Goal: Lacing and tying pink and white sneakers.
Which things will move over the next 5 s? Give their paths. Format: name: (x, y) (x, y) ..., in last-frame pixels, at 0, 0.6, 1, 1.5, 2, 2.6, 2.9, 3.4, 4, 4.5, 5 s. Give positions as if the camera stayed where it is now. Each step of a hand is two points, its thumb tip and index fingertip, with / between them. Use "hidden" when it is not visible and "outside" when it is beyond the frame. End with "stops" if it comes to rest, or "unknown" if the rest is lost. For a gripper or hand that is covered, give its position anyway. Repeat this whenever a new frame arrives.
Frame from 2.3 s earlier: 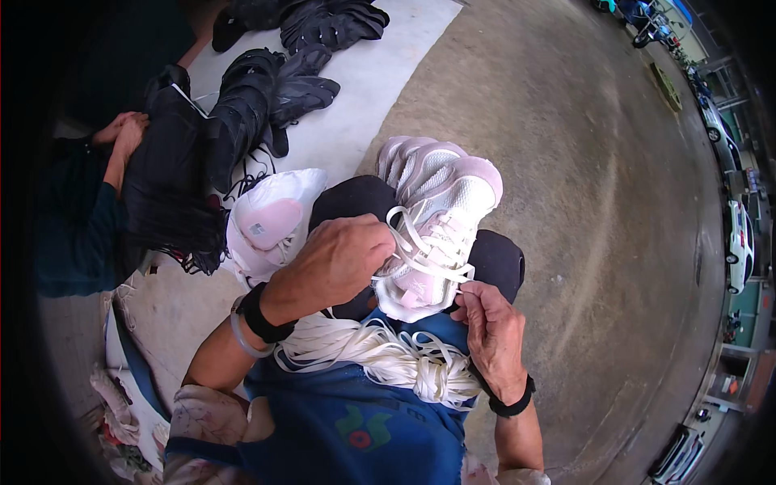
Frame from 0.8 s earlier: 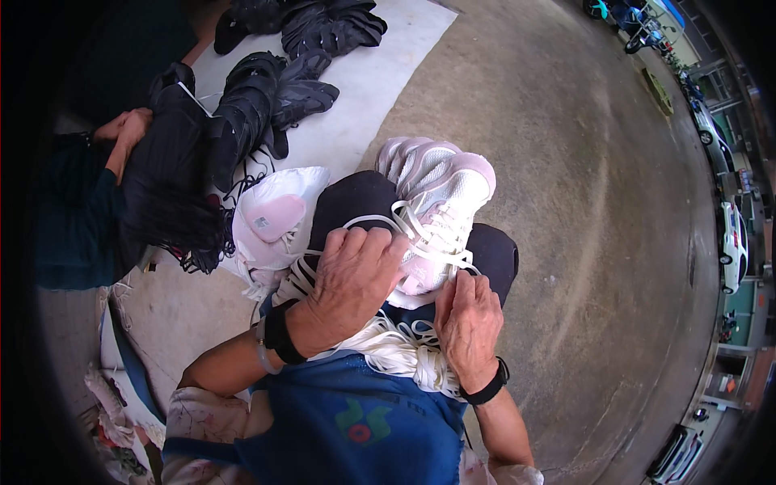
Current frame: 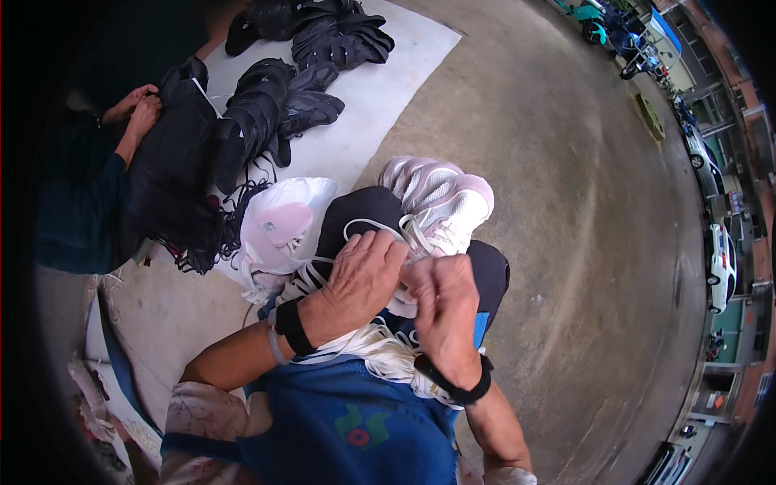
pink and white sneaker upper: (446, 230) (448, 235) (444, 237) (448, 238) (443, 246) (439, 245) (441, 246) (436, 247) (442, 250) stops
white shoelace: (420, 238) (430, 252) (436, 259) (449, 273) (433, 259) (424, 253) (426, 255) (421, 254) (419, 256) (418, 257) (414, 261)
left hand: (393, 272)/(402, 249) (394, 258)/(396, 248) (395, 264)/(397, 251) (432, 258)/(418, 249) (406, 220)/(399, 219) (377, 221)/(370, 215) (378, 266)/(372, 267) (393, 328)/(395, 302) (391, 328)/(388, 297) (394, 306)/(390, 295) (379, 286)/(388, 299)
right hand: (416, 279)/(420, 273) (405, 272)/(411, 263) (438, 300)/(437, 302) (469, 312)/(468, 312) (475, 293)/(475, 291) (466, 299)/(465, 299) (488, 292)/(490, 281) (476, 249)/(471, 241) (486, 243)/(466, 239) (477, 250)/(464, 239) (465, 260)/(451, 246)

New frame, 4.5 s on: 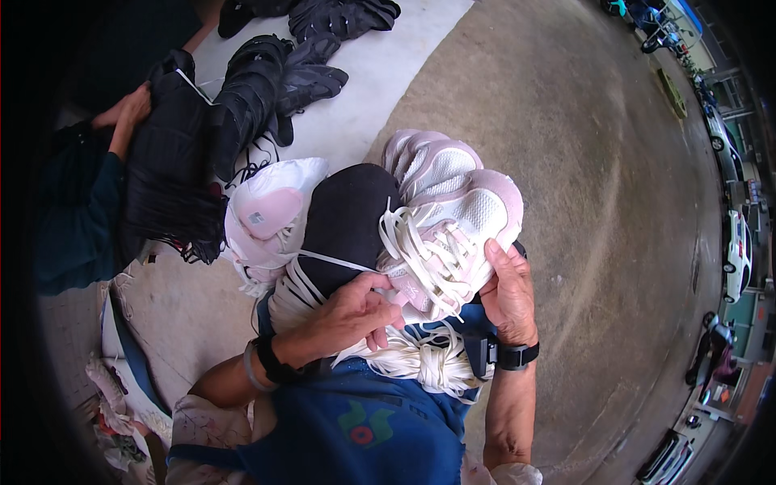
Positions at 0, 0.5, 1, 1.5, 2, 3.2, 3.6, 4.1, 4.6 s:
left hand: (397, 310)/(394, 293) (381, 287)/(391, 300) (391, 269)/(423, 267) (398, 269)/(433, 268) stops
right hand: (494, 245)/(479, 231) (477, 263)/(462, 243) (470, 270)/(462, 247) (476, 265)/(464, 243) (475, 264)/(476, 241) (462, 319)/(457, 320) (458, 330)/(463, 326) (439, 325)/(449, 323) (443, 321)/(454, 321)

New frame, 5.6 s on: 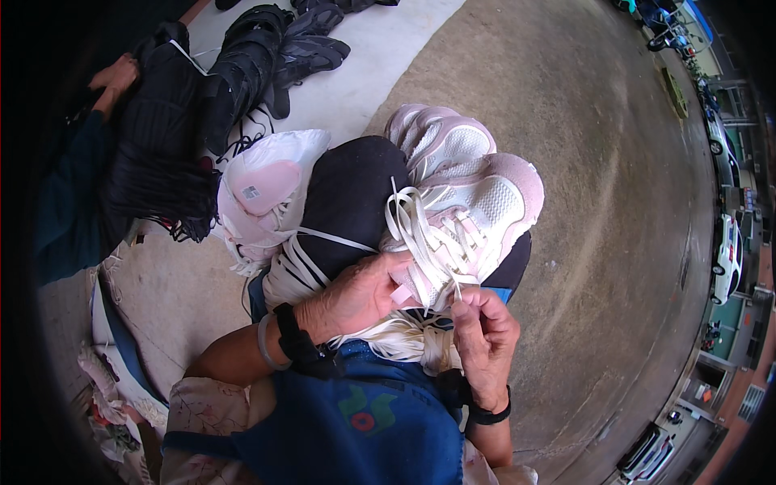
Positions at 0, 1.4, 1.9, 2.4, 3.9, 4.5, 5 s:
pink and white sneaker upper: (466, 230) (465, 229) (465, 229) (462, 230) (461, 211) (462, 210) (468, 210)
white shoelace: (432, 245) (431, 241) (429, 242) (429, 244) (438, 223) (438, 219) (443, 222)
left hand: (408, 250)/(439, 245) (404, 249)/(436, 246) (409, 253)/(439, 248) (411, 250)/(448, 245) (433, 252)/(448, 237) (422, 258)/(437, 241) (422, 279)/(419, 273)
right hand: (459, 305)/(454, 304) (449, 292)/(458, 271) (448, 284)/(456, 269) (488, 301)/(490, 300) (465, 281)/(463, 271) (467, 275)/(465, 270) (473, 276)/(470, 268)

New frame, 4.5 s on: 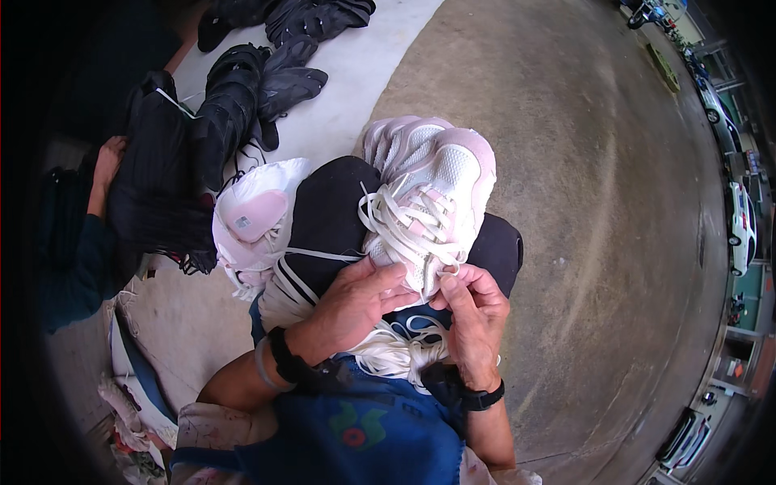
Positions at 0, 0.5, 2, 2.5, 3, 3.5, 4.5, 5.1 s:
left hand: (398, 265)/(416, 248) (395, 285)/(391, 279) (414, 268)/(413, 260) (411, 268)/(404, 269) (417, 270)/(411, 258) (406, 270)/(398, 270) (372, 253)/(364, 250) (381, 284)/(383, 284)
right hand: (447, 278)/(444, 273) (454, 278)/(450, 270) (456, 271)/(451, 265) (447, 273)/(447, 267) (440, 272)/(441, 266) (437, 273)/(438, 267) (448, 278)/(447, 276) (452, 281)/(454, 286)

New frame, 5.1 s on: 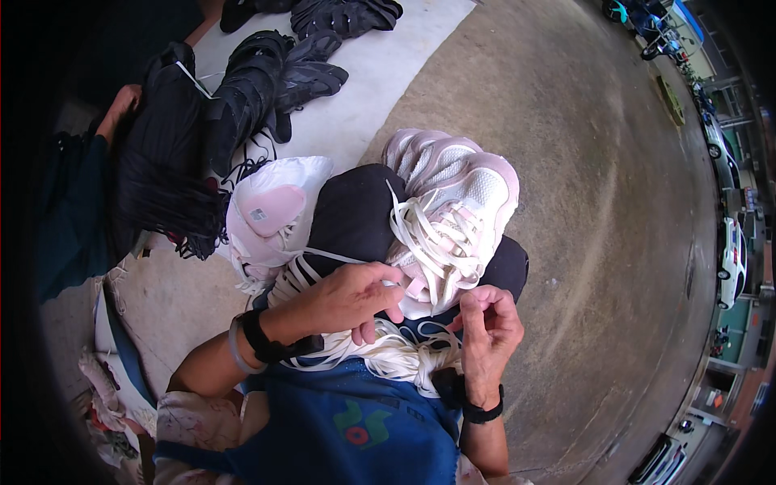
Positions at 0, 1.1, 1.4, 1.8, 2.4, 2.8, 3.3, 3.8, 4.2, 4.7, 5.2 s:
left hand: (399, 292)/(397, 291) (410, 268)/(421, 294) (403, 264)/(403, 302) (399, 270)/(391, 307) (399, 274)/(380, 304) (396, 269)/(384, 295) (412, 279)/(407, 295) (412, 277)/(406, 293) (412, 280)/(405, 296) (410, 280)/(405, 291) (407, 278)/(399, 295)
right hand: (466, 295)/(467, 299) (488, 295)/(491, 291) (496, 267)/(509, 248) (511, 263)/(514, 246) (468, 288)/(468, 250) (475, 279)/(472, 245) (477, 287)/(495, 257) (448, 301)/(460, 313) (462, 298)/(464, 307) (464, 300)/(453, 302) (470, 299)/(457, 306)

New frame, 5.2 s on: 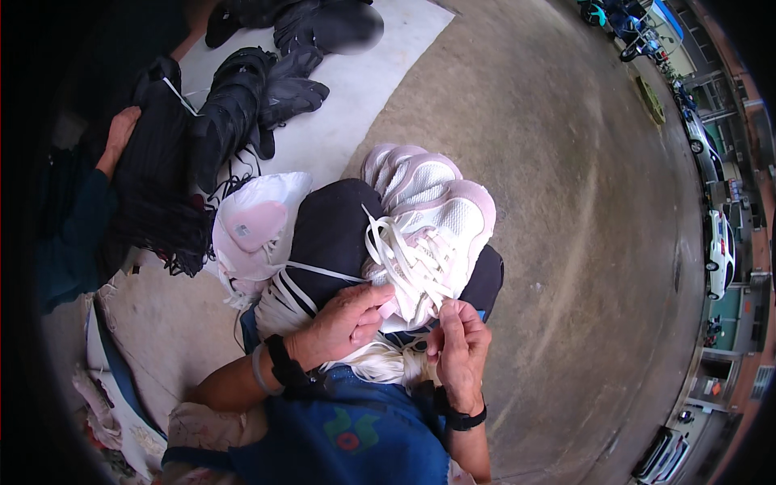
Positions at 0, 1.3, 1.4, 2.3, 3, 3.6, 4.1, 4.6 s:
pink and white sneaker upper: (432, 255) (434, 250) (432, 250) (432, 253) (433, 262) (398, 237) (318, 191) (251, 202)
white shoelace: (407, 262) (408, 258) (406, 259) (408, 261) (401, 266) (362, 246) (264, 199) hidden
left hand: (386, 288)/(379, 304) (391, 291)/(380, 309) (393, 293)/(385, 309) (387, 288)/(374, 305) (370, 284)/(358, 311) (314, 240)/(313, 300) (244, 229)/(237, 215) (228, 256)/(231, 233)
right hand: (448, 305)/(436, 313) (429, 301)/(438, 297) (438, 301)/(447, 299) (468, 283)/(466, 271) (437, 315)/(431, 288) (425, 267)/(408, 235) (309, 143)/(302, 143) (227, 244)/(235, 224)

